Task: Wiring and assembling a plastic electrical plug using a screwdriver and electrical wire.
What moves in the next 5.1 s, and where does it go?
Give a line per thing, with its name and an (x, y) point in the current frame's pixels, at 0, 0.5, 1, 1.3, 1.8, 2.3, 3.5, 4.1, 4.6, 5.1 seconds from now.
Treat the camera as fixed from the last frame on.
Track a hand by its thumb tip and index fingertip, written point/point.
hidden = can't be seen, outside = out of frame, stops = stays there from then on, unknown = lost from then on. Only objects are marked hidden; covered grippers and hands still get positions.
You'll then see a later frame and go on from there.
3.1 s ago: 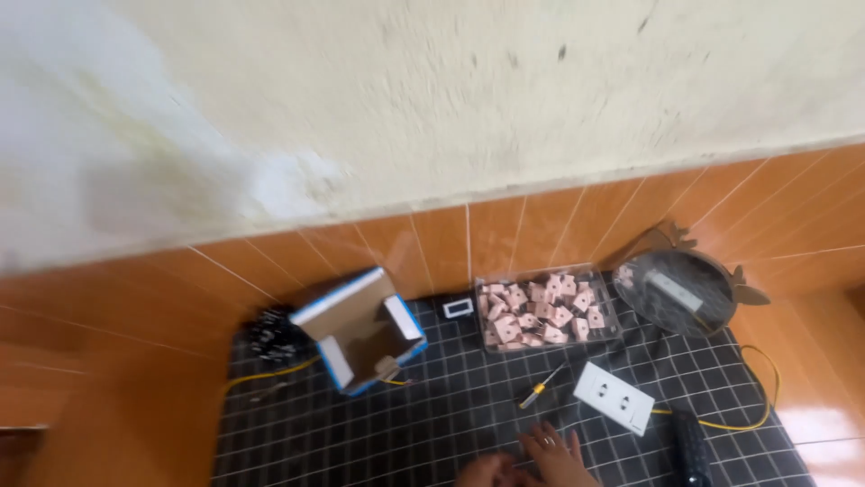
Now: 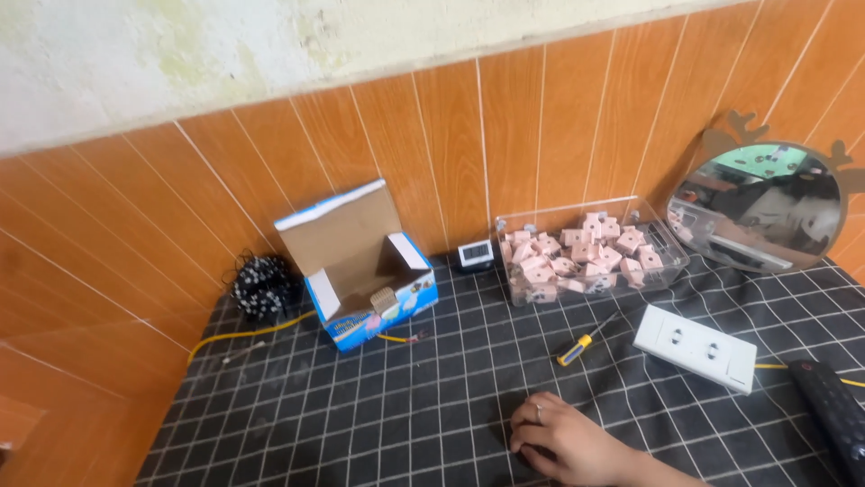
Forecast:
blue cardboard box: (362, 273) (362, 273) (362, 273) (362, 273) (362, 273) (362, 273) (361, 252) (368, 279) (365, 260) (379, 268)
yellow wire with stripped end: (281, 326) (281, 326) (281, 326) (281, 326) (281, 326) (257, 317) (310, 352) (199, 385) stops
right hand: (528, 453)/(517, 453) (520, 442)/(512, 443) (519, 449)/(509, 448) (520, 444)/(507, 439) (526, 458)/(509, 428) (447, 302)/(456, 317) (411, 277)/(420, 276) (403, 289)/(420, 277) (428, 284)/(431, 251) (433, 259)/(439, 264)

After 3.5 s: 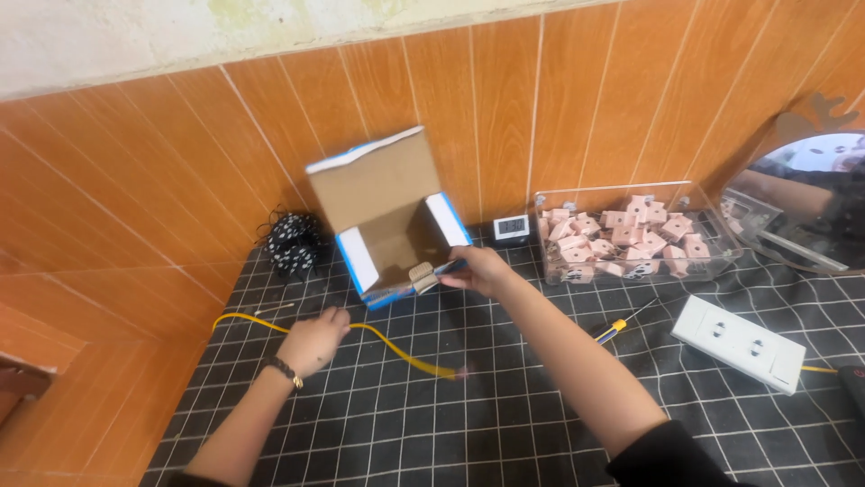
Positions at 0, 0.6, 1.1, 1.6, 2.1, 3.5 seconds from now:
blue cardboard box: (395, 227) (395, 258) (394, 239) (407, 246) (398, 248) (366, 243)
yellow wire with stripped end: (349, 326) (277, 361) stops
left hand: (345, 328)/(342, 322) (369, 334)/(376, 315) (363, 246)/(354, 204) (371, 261)/(367, 218) (329, 267)/(347, 231) (387, 291)/(387, 265)
right hand: (450, 257)/(457, 256) (441, 269)/(457, 257) (468, 265)/(474, 231) (476, 239)/(479, 245) (475, 235)/(497, 228) (418, 281)/(437, 233)

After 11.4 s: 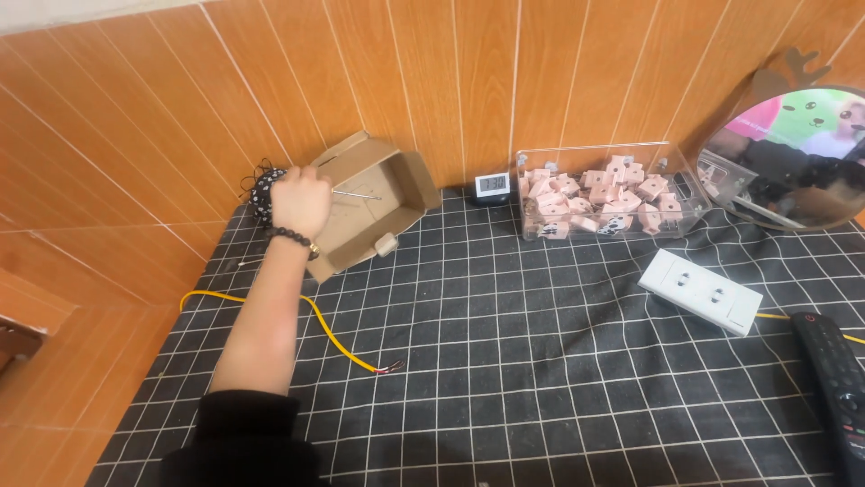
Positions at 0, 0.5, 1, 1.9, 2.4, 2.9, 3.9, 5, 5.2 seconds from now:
yellow-handled screwdriver: (333, 191) (333, 183) (396, 258) (463, 411) (470, 403) (470, 400) (493, 369) (504, 327) (505, 327)
left hand: (327, 183)/(320, 186) (333, 189)/(320, 182) (416, 269)/(411, 241) (484, 418)/(487, 417) (488, 413)/(493, 414) (492, 413)/(500, 418) (496, 380)/(510, 362) (488, 340)/(499, 323) (485, 342)/(500, 323)

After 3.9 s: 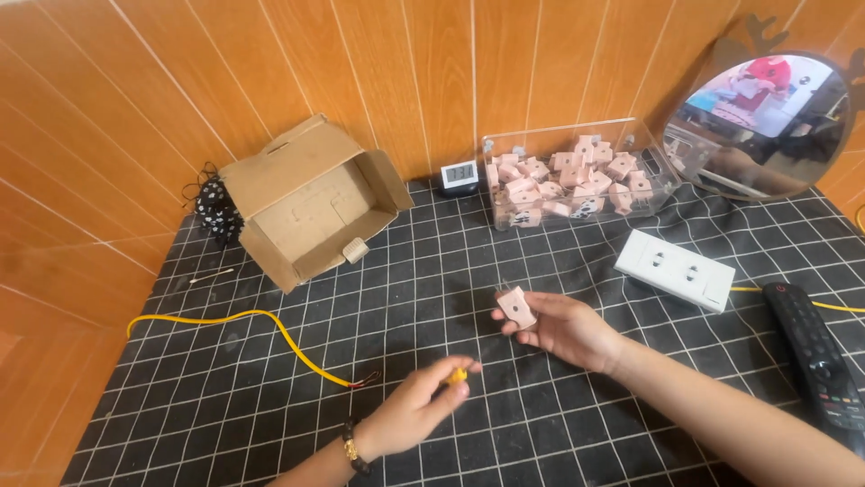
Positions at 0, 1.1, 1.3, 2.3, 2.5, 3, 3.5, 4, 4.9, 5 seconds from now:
yellow-handled screwdriver: (459, 373) (466, 332) (468, 332) (457, 337) (445, 318) (462, 341) (463, 342) (464, 350) (464, 333) (466, 337)
pink plastic plug: (516, 307) (524, 311) (522, 310) (529, 301) (543, 290) (536, 298) (533, 301) (531, 308) (535, 298) (535, 298)
left hand: (463, 386)/(477, 364) (452, 347)/(461, 328) (449, 348)/(462, 328) (451, 342)/(466, 332) (447, 339)/(451, 309) (462, 355)/(463, 328) (463, 353)/(465, 331) (463, 351)/(462, 345) (459, 349)/(462, 324) (455, 345)/(466, 332)
right hand: (528, 297)/(495, 296) (539, 306)/(504, 295) (538, 305)/(507, 296) (535, 322)/(522, 274) (555, 288)/(525, 273) (553, 290)/(515, 278) (546, 294)/(514, 281) (536, 318)/(513, 293) (535, 315)/(523, 280) (536, 317)/(524, 280)

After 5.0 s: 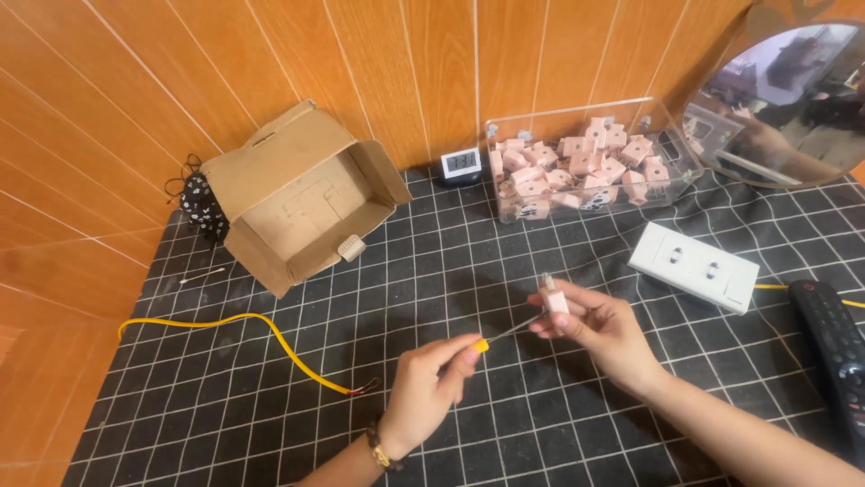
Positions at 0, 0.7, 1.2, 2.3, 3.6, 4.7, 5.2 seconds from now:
yellow-handled screwdriver: (481, 345) (468, 338) (470, 340) (467, 348) (462, 334) stops
pink plastic plug: (554, 302) (544, 305) (548, 307) (545, 317) (541, 304) (535, 309) (536, 311)
left hand: (470, 353)/(481, 339) (461, 343)/(467, 315) (468, 355)/(472, 326) (466, 358)/(477, 339) (453, 328)/(465, 318) (444, 320)/(458, 318) (459, 330)/(462, 311)
right hand: (556, 323)/(542, 282) (547, 320)/(533, 285) (564, 301)/(530, 285) (555, 316)/(527, 302) (544, 320)/(530, 289) (539, 324)/(525, 293) (535, 319)/(528, 292)

